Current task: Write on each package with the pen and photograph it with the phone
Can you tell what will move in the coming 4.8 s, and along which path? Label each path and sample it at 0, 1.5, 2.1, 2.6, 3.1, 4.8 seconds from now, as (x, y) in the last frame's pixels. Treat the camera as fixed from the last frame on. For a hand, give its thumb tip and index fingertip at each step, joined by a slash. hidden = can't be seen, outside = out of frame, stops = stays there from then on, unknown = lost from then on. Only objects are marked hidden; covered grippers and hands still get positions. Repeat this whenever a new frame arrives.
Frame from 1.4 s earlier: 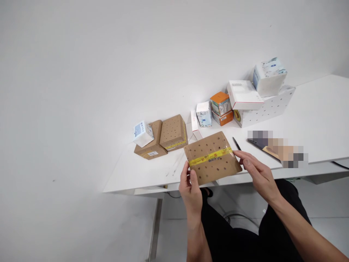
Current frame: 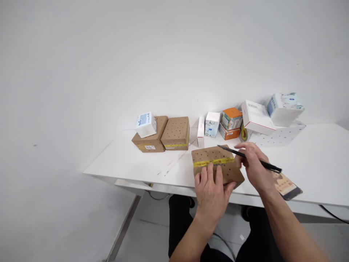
black pen: (250, 158) (227, 146) (235, 146) (238, 155) hidden hidden
smartphone with picture case: (282, 183) (282, 183) (282, 183) (282, 183) (270, 174) (218, 188)
right hand: (246, 146)/(235, 150) (212, 143)/(216, 153) (219, 139)/(219, 148) (238, 166)/(231, 157) (261, 174)/(269, 164) (226, 172)/(204, 168)

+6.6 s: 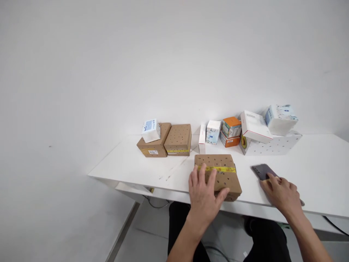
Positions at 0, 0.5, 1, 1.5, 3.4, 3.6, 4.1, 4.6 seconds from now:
dotted cardboard box with yellow tape and black print: (218, 175) (225, 161) (222, 144) stops
long dotted cardboard box with yellow tape: (178, 139) (178, 139) (178, 139) (180, 139) (217, 176) (215, 176) (216, 181) (217, 179)
smartphone with picture case: (265, 185) (277, 185) stops
left hand: (224, 188)/(214, 170) (213, 172)/(212, 155) (193, 147)/(185, 138) (189, 147)/(182, 140) (178, 185)/(183, 174) (183, 184)/(185, 175) (190, 188)/(187, 177) (191, 187)/(186, 176)

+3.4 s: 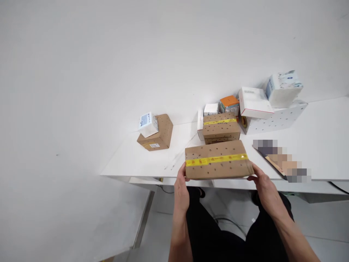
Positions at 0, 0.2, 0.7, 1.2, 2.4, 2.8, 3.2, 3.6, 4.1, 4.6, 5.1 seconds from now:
black pen: (242, 153) (242, 153) (242, 153) (242, 153) (261, 153) (250, 150) (238, 147) (235, 151) (232, 152) (242, 152) (243, 147)
left hand: (179, 174)/(184, 162) (184, 172)/(187, 163) (191, 175)/(188, 165) (193, 173)/(188, 164) (195, 184)/(200, 178) (223, 166)/(223, 175) (223, 162)/(222, 169) stops

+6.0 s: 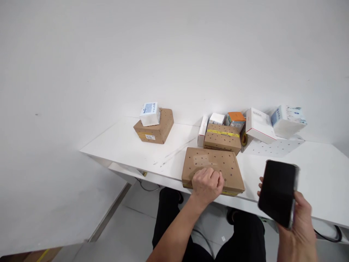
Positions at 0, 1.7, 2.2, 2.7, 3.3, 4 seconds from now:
long dotted cardboard box with yellow tape: (213, 170) (213, 170) (213, 170) (213, 170) (213, 170) (206, 172)
smartphone with picture case: (279, 193) (228, 191) (230, 189) (249, 184) (261, 180) (267, 185)
right hand: (287, 187)/(271, 177) (238, 178)/(218, 176) (238, 177)/(214, 172) unknown

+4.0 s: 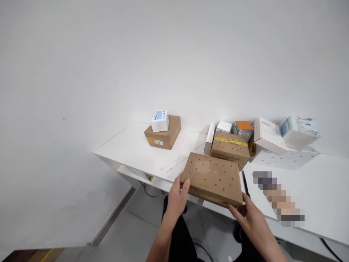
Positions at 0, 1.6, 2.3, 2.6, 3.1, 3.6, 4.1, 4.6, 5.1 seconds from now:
long dotted cardboard box with yellow tape: (213, 180) (191, 136) stops
small white and blue tissue pack: (160, 121) (162, 120) (213, 186) (213, 184) (215, 179) (216, 179) (218, 183) (216, 178) (217, 176)
left hand: (185, 179)/(185, 173) (163, 126)/(155, 121) (202, 206)/(192, 177) (202, 198)/(189, 175) (215, 190)/(195, 166) (217, 195)/(203, 171) (215, 196)/(201, 172) (206, 192)/(209, 177) (204, 186)/(202, 171)
right hand: (229, 205)/(232, 193) (203, 182)/(200, 181) (244, 202)/(241, 196) (229, 199)/(228, 189) (231, 197)/(232, 187) (226, 198)/(228, 185) (226, 198)/(226, 187) (231, 196)/(230, 187) (221, 196)/(222, 186)

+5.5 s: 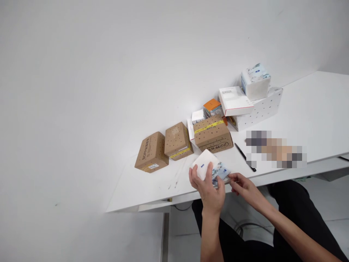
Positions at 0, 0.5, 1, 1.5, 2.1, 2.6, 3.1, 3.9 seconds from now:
black pen: (245, 157) (245, 157) (243, 154) (250, 158) (246, 149) (224, 154) (222, 155) (241, 150)
left hand: (216, 178)/(212, 164) (215, 181)/(197, 166) (220, 180)/(202, 165) (205, 183)/(203, 174) (220, 171)/(218, 165) (216, 173)/(217, 166) stops
right hand: (229, 179)/(228, 178) (234, 177)/(233, 170) (241, 159)/(241, 151) (248, 155)/(243, 155) (223, 143)/(223, 152) (203, 151)/(209, 160) (202, 153)/(210, 162) (224, 141)/(224, 150)

